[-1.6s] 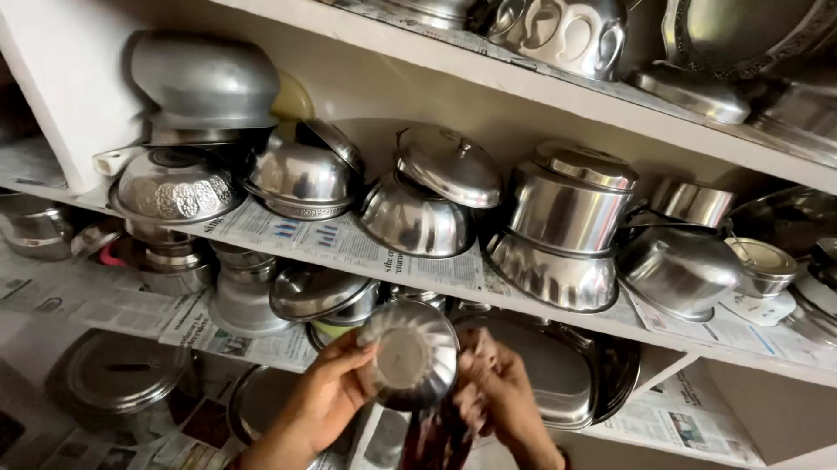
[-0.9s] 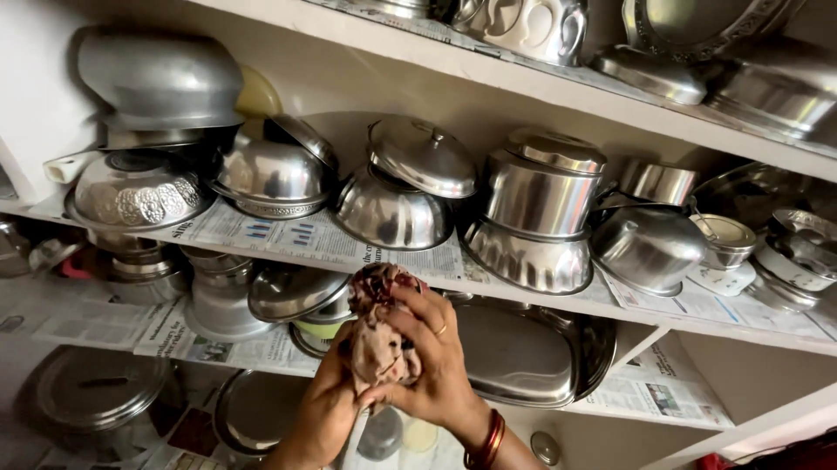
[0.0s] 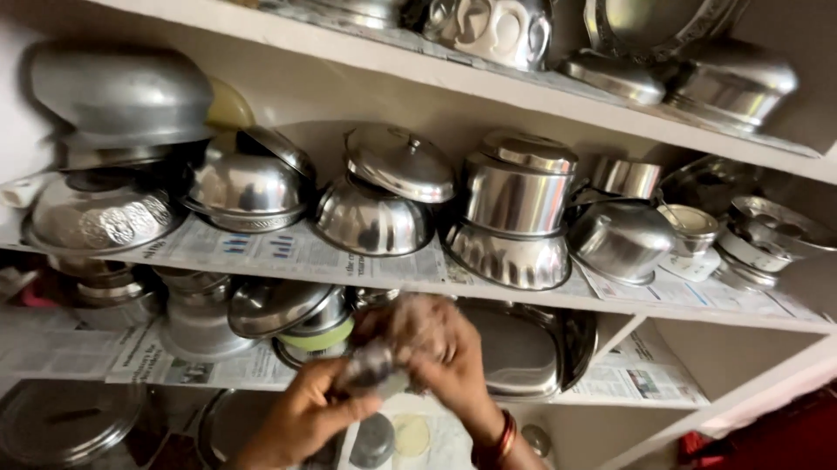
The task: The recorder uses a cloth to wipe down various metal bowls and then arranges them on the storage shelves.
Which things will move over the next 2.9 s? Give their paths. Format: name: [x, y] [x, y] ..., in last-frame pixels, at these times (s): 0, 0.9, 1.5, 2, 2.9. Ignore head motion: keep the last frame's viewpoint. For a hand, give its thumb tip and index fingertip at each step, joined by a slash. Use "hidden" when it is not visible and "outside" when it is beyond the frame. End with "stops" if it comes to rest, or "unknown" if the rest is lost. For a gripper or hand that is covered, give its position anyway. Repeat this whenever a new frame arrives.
small fluted steel bowl: [369, 368] [351, 372] [363, 342] [354, 330] [407, 394]
pink and maroon patterned cloth: [412, 329] [375, 357] [387, 328] [382, 342] [469, 423]
left hand: [373, 405]/[375, 393] [372, 404]/[375, 396] [347, 362]/[372, 339] [340, 363]/[365, 361] [361, 355]/[370, 355]
right hand: [402, 357]/[406, 315] [374, 391]/[395, 331] [382, 351]/[399, 303] [383, 368]/[395, 325] [470, 399]/[473, 354]

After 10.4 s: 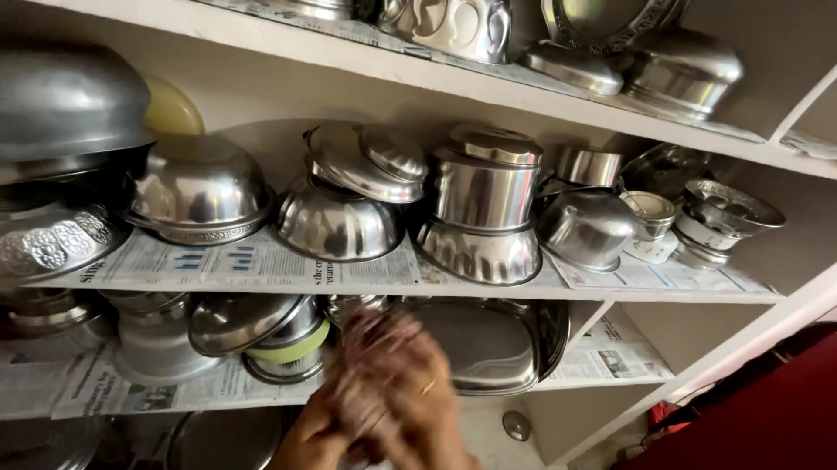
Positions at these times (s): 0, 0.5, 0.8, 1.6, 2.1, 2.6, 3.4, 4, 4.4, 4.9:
shallow ribbed steel bowl: [343, 385] [357, 416] [379, 431] [364, 403] [365, 408] [369, 427] [386, 413] [348, 391] [337, 390] [331, 417]
pink and maroon patterned cloth: [369, 372] [386, 364] [423, 395] [412, 419] [498, 327] [348, 440] [368, 420] [339, 441] [318, 440] [320, 449]
left hand: [362, 413]/[364, 364] [364, 435]/[377, 372] [355, 442]/[375, 413] [323, 384]/[354, 375] [328, 383]/[343, 367] [333, 397]/[358, 392] [342, 387]/[352, 367] [312, 358]/[321, 346] [305, 366]/[324, 367] [296, 387]/[335, 397]
right hand: [375, 394]/[371, 371] [388, 401]/[388, 356] [429, 400]/[426, 362] [423, 436]/[422, 410] [527, 336]/[513, 296] outside/[347, 441] [357, 440]/[356, 394] outside/[337, 438] outside/[332, 442] outside/[325, 447]

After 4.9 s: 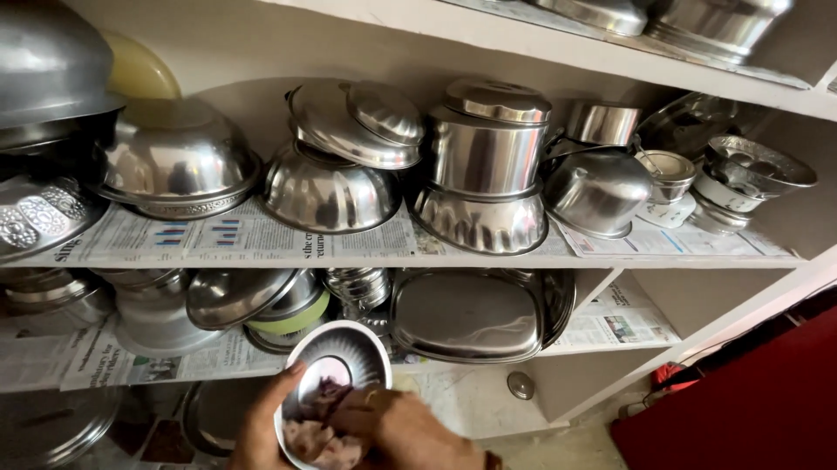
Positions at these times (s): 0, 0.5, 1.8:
shallow ribbed steel bowl: [333, 392] [356, 386] [370, 377]
pink and maroon patterned cloth: [323, 424] [357, 363] [363, 416]
left hand: [297, 364]/[337, 372] [322, 349]/[357, 347] [335, 349]/[375, 357]
right hand: [357, 465]/[327, 422] [374, 385]/[371, 345] [380, 451]/[362, 414]

